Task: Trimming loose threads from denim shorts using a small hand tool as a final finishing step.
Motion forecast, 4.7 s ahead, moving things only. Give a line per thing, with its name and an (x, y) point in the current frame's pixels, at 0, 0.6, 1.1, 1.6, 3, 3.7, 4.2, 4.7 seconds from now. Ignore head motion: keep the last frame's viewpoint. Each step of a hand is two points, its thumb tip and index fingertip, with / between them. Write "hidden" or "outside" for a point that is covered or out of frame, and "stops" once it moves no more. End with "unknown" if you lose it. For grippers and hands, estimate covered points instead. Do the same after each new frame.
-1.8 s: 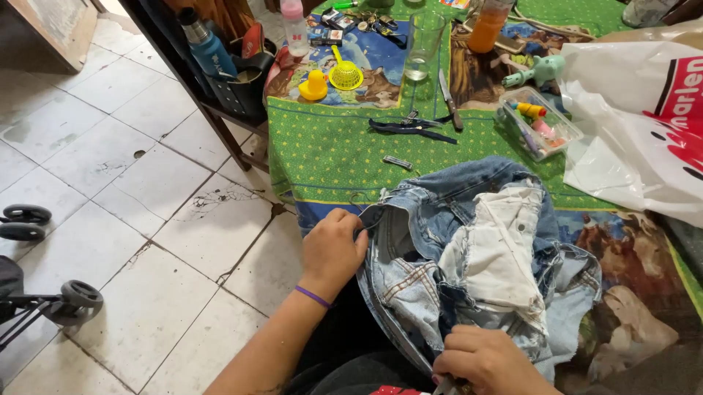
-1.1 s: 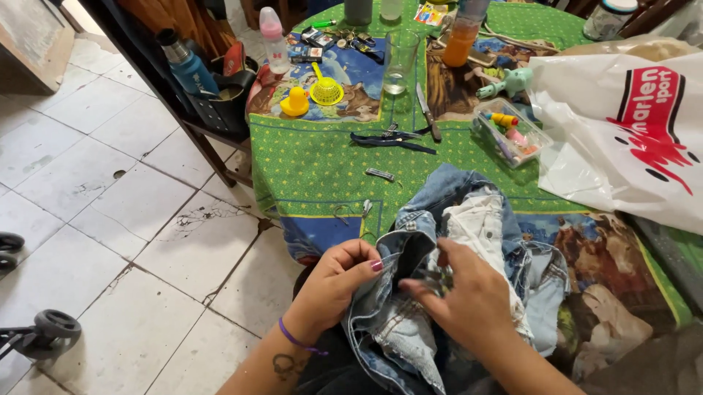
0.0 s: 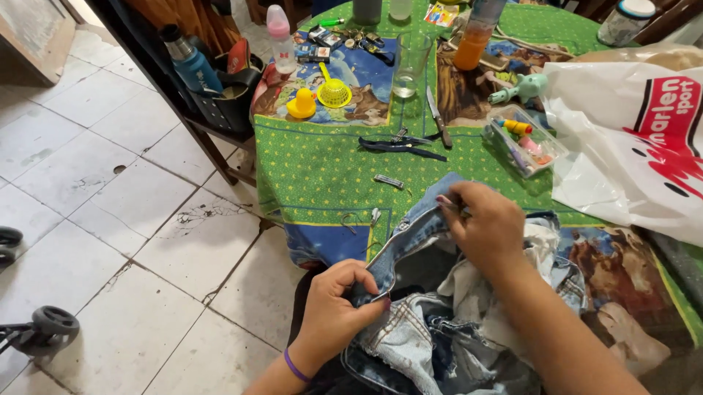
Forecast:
light blue denim shorts: (456, 296) (466, 274) (455, 288) (458, 290) (471, 283) stops
small yellow-handled thread snips: (456, 202) (430, 302) hidden hidden (416, 285) (421, 295) (425, 279) (426, 280)
left hand: (385, 300)/(369, 297) (396, 304)/(384, 295) (373, 300)/(365, 290) (363, 273)/(359, 264) (375, 276)/(376, 274) (377, 261)/(378, 270) (385, 272)/(384, 282) (387, 272)/(389, 274)
right hand: (441, 200)/(448, 196) (412, 297)/(421, 310) (578, 225)/(572, 238) (563, 225)/(566, 227) (396, 291)/(416, 304) (395, 299)/(415, 312) (403, 279)/(397, 281) (406, 281)/(403, 292)

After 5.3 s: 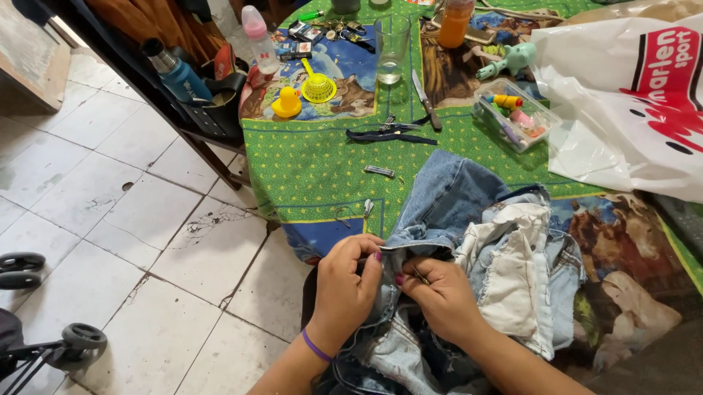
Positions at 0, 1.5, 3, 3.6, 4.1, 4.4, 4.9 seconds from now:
light blue denim shorts: (464, 267) (461, 272) (460, 274) (467, 265) (466, 264) (464, 267) (448, 285)
small yellow-handled thread snips: (418, 276) (433, 286) hidden (425, 295) (426, 293) (434, 299) (430, 264)
left hand: (373, 253)/(378, 260) (389, 259)/(392, 251) (383, 267)/(386, 264) (393, 285)/(405, 290) (394, 291)/(403, 294) (396, 299)/(404, 304) (353, 277)/(355, 271)
right hand: (400, 278)/(400, 288) (414, 288)/(408, 297) (431, 333)/(422, 359) (414, 267)/(408, 297) (418, 271)/(412, 294) (421, 277)/(417, 305) (519, 246)/(532, 223)

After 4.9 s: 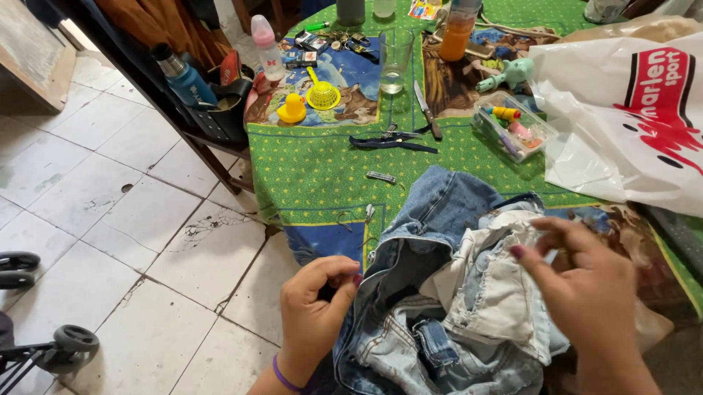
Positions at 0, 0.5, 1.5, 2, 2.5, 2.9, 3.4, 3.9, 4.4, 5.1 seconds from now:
light blue denim shorts: (448, 285) (458, 285) (464, 265) (457, 275) (460, 271) (462, 271) stops
small yellow-handled thread snips: (430, 266) (427, 232) (474, 306) (466, 321) (445, 337) (441, 332) (441, 329) (448, 324) (451, 316) (446, 327)
left hand: (356, 276)/(358, 270) (364, 294)/(370, 293) (372, 269)/(401, 271) (403, 289)/(412, 277) (405, 296)/(413, 283) (409, 300)/(415, 293) (413, 301)/(419, 289) stops
right hand: (516, 250)/(530, 228) (409, 232)/(412, 233) (444, 289)/(443, 285) (455, 313)/(448, 303) (433, 312)/(425, 339) (431, 311)/(425, 338) (435, 309)/(426, 336) (461, 293)/(427, 328) (454, 292)/(447, 330) (447, 299)/(433, 339)

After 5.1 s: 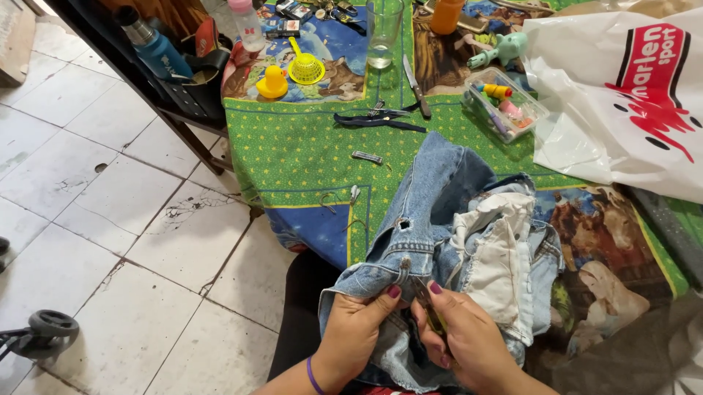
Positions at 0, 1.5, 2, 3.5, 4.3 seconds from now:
light blue denim shorts: (450, 258) (445, 258) (442, 254) (439, 254) (443, 276)
small yellow-handled thread snips: (431, 309) (428, 303) hidden (433, 284) (421, 236)
left hand: (399, 288)/(407, 268) (392, 279)/(398, 266) (391, 280)/(400, 264) (385, 311)/(403, 295) (375, 245)/(370, 270)
right hand: (432, 281)/(417, 321) (429, 280)/(415, 320) (419, 282)/(434, 308) (412, 283)/(399, 257) (414, 246)/(408, 236)

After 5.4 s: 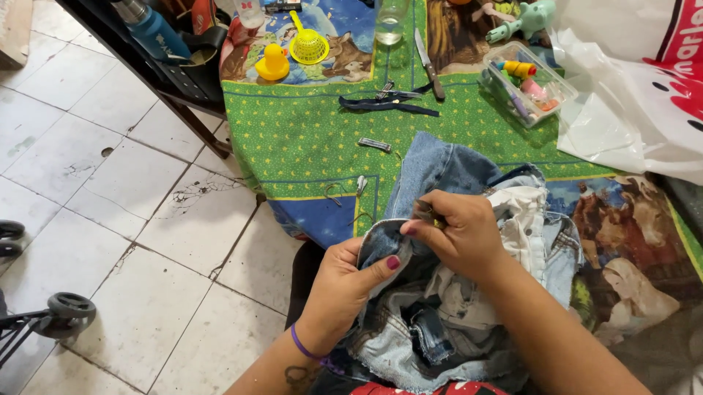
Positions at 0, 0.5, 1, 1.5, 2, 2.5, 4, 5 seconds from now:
light blue denim shorts: (457, 272) (457, 264) (453, 262) (459, 261) (465, 267) (461, 275) (469, 264) (471, 264)
small yellow-handled thread snips: (428, 214) (453, 205) (483, 246) (463, 277) (442, 310) (442, 310) (435, 325) (434, 321)
left hand: (401, 260)/(401, 257) (393, 250)/(399, 244) (383, 253)/(390, 247) (391, 256)/(399, 243) (398, 270)/(399, 257) (372, 253)/(391, 249) (410, 294)/(424, 269) (418, 295)/(428, 271)
right hand: (402, 226)/(423, 220) (427, 207)/(433, 217) (456, 240)/(459, 248) (475, 286)/(455, 292) (433, 296)/(416, 321) (433, 317)/(428, 342) (436, 291)/(418, 331) (434, 289)/(427, 336)

